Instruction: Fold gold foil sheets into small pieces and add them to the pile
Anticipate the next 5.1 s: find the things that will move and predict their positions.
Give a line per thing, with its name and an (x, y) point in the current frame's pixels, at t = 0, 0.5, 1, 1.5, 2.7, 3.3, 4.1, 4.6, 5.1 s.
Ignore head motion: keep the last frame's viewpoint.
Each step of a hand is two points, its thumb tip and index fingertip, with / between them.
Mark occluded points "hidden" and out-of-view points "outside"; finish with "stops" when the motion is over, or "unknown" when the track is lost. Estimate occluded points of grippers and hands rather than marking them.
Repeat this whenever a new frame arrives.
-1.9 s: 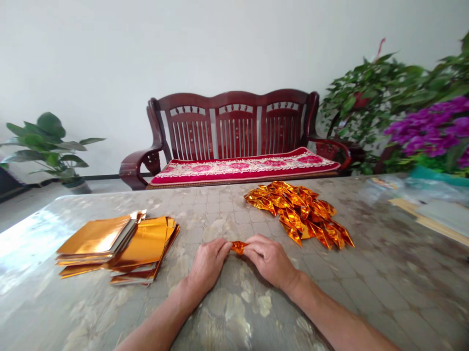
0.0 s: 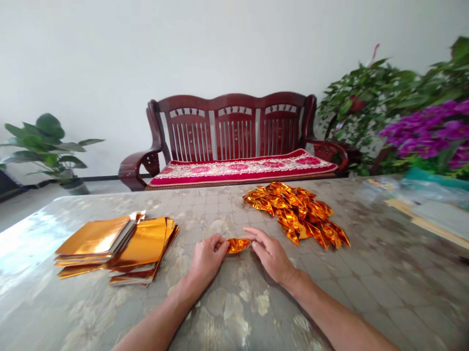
folded gold foil ingot: (237, 246) (236, 247) (245, 230) (302, 208) (320, 204) (320, 204) (321, 207) (325, 209) (325, 209)
left hand: (227, 242)/(226, 251) (227, 240)/(228, 248) (220, 233)/(220, 228) (223, 238)/(226, 237) (224, 242)/(227, 242) (225, 241)/(228, 242) (224, 242)/(228, 243) (224, 241)/(229, 242) (201, 219)/(205, 217)
right hand: (255, 241)/(244, 229) (249, 247)/(242, 249) (261, 234)/(254, 236) (301, 205)/(297, 204) (329, 206)/(322, 206) (329, 207)/(323, 205) (329, 215)/(318, 210) (331, 215)/(314, 210) (259, 248)/(253, 257)

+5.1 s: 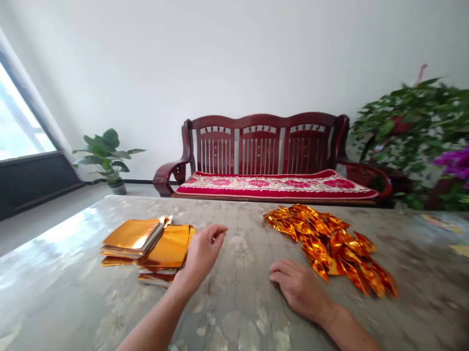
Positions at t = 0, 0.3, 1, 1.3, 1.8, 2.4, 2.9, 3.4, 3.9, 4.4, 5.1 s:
gold foil sheet with white back: hidden hidden (176, 246) (176, 246) (176, 246) (197, 261) (228, 278) (247, 283) (257, 265) (251, 266) (257, 262)
left hand: (223, 233)/(226, 231) (182, 236)/(185, 231) (172, 257)/(173, 254) (171, 254)/(173, 255) (171, 249)/(171, 255) (194, 263)/(195, 266) (225, 276)/(228, 261) (249, 307)/(251, 269) (244, 276)/(243, 243) (236, 265)/(245, 259) (243, 277)/(241, 285)
right hand: (280, 275)/(273, 284) (282, 276)/(273, 282) (281, 273)/(272, 278) (283, 275)/(272, 279) (282, 274)/(273, 279) (281, 272)/(272, 278) (283, 271)/(272, 273) (275, 269)/(267, 259) (289, 256)/(281, 255) (276, 286)/(269, 287) (266, 280)/(266, 285)

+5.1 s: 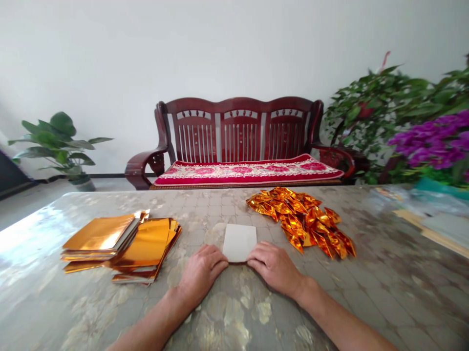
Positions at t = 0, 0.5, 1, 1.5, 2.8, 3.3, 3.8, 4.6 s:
left hand: (227, 260)/(226, 268) (227, 259)/(221, 267) (227, 257)/(222, 266) (226, 258)/(222, 266) (226, 259)/(221, 266) (231, 259)/(241, 257) (236, 275)/(247, 263) (225, 280)/(236, 264)
right hand: (249, 260)/(249, 264) (254, 255)/(252, 259) (256, 255)/(256, 261) (257, 256)/(256, 260) (257, 256)/(252, 249) (257, 257)/(252, 248) (258, 255)/(255, 244) (258, 261)/(259, 268)

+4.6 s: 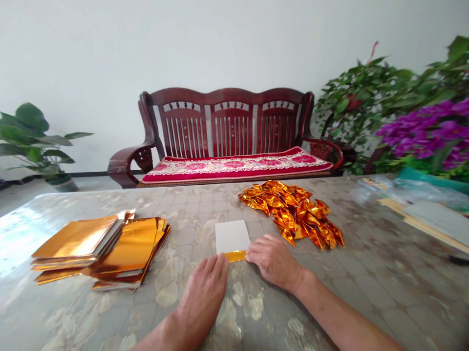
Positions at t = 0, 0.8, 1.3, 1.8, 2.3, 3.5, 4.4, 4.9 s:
gold foil sheet with white back: (232, 241) (225, 243) (226, 246) (218, 265) (218, 243) (231, 243) stops
left hand: (217, 278)/(228, 261) (223, 278)/(228, 276) (228, 277)/(233, 280) (231, 268)/(235, 243) (214, 248)/(217, 249) (224, 257)/(225, 265) (220, 254)/(213, 264) (221, 256)/(212, 264)
right hand: (251, 257)/(252, 264) (247, 246)/(250, 243) (250, 240)/(250, 243) (243, 254)/(236, 247) (231, 270)/(233, 244) (243, 255)/(246, 261) (248, 255)/(250, 259) (249, 254)/(251, 257)

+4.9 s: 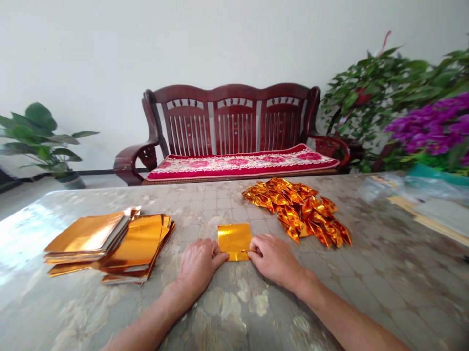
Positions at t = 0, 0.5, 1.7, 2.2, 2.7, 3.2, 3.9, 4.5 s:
gold foil sheet with white back: (235, 242) (235, 241) (234, 241) (233, 239) (224, 239) (227, 246) (227, 269) (234, 256)
left hand: (225, 253)/(217, 260) (225, 254)/(216, 260) (230, 273)/(240, 260) (223, 273)/(227, 270) (233, 264)/(236, 265) (241, 274)/(248, 278) (220, 243)/(219, 231) (216, 246)/(218, 250)
right hand: (253, 251)/(255, 254) (251, 253)/(257, 255) (248, 247)/(252, 244) (258, 237)/(257, 241) (247, 245)/(245, 243) (247, 249)/(246, 240) (246, 255)/(242, 251) (251, 241)/(249, 247)

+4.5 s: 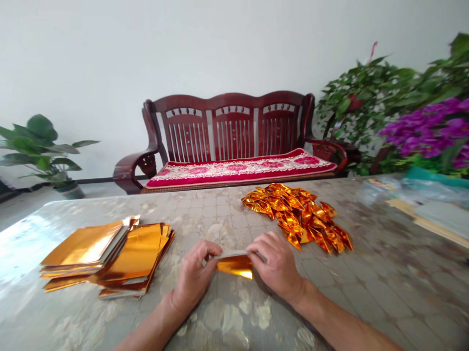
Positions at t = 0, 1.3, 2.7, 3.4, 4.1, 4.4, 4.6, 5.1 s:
gold foil sheet with white back: (234, 265) (237, 251) (237, 250) (237, 251) (236, 251) (237, 250) stops
left hand: (216, 255)/(218, 259) (226, 259)/(225, 266) (224, 257)/(219, 262) (222, 255)/(222, 254) (227, 283)/(240, 268) (223, 288)/(235, 266) (218, 288)/(230, 266) (213, 267)/(224, 252)
right hand: (251, 249)/(249, 256) (246, 259)/(248, 263) (248, 257)/(248, 258) (249, 256)/(249, 256) (246, 267)/(240, 266) (254, 273)/(245, 266) (258, 271)/(253, 270) (247, 282)/(244, 285)

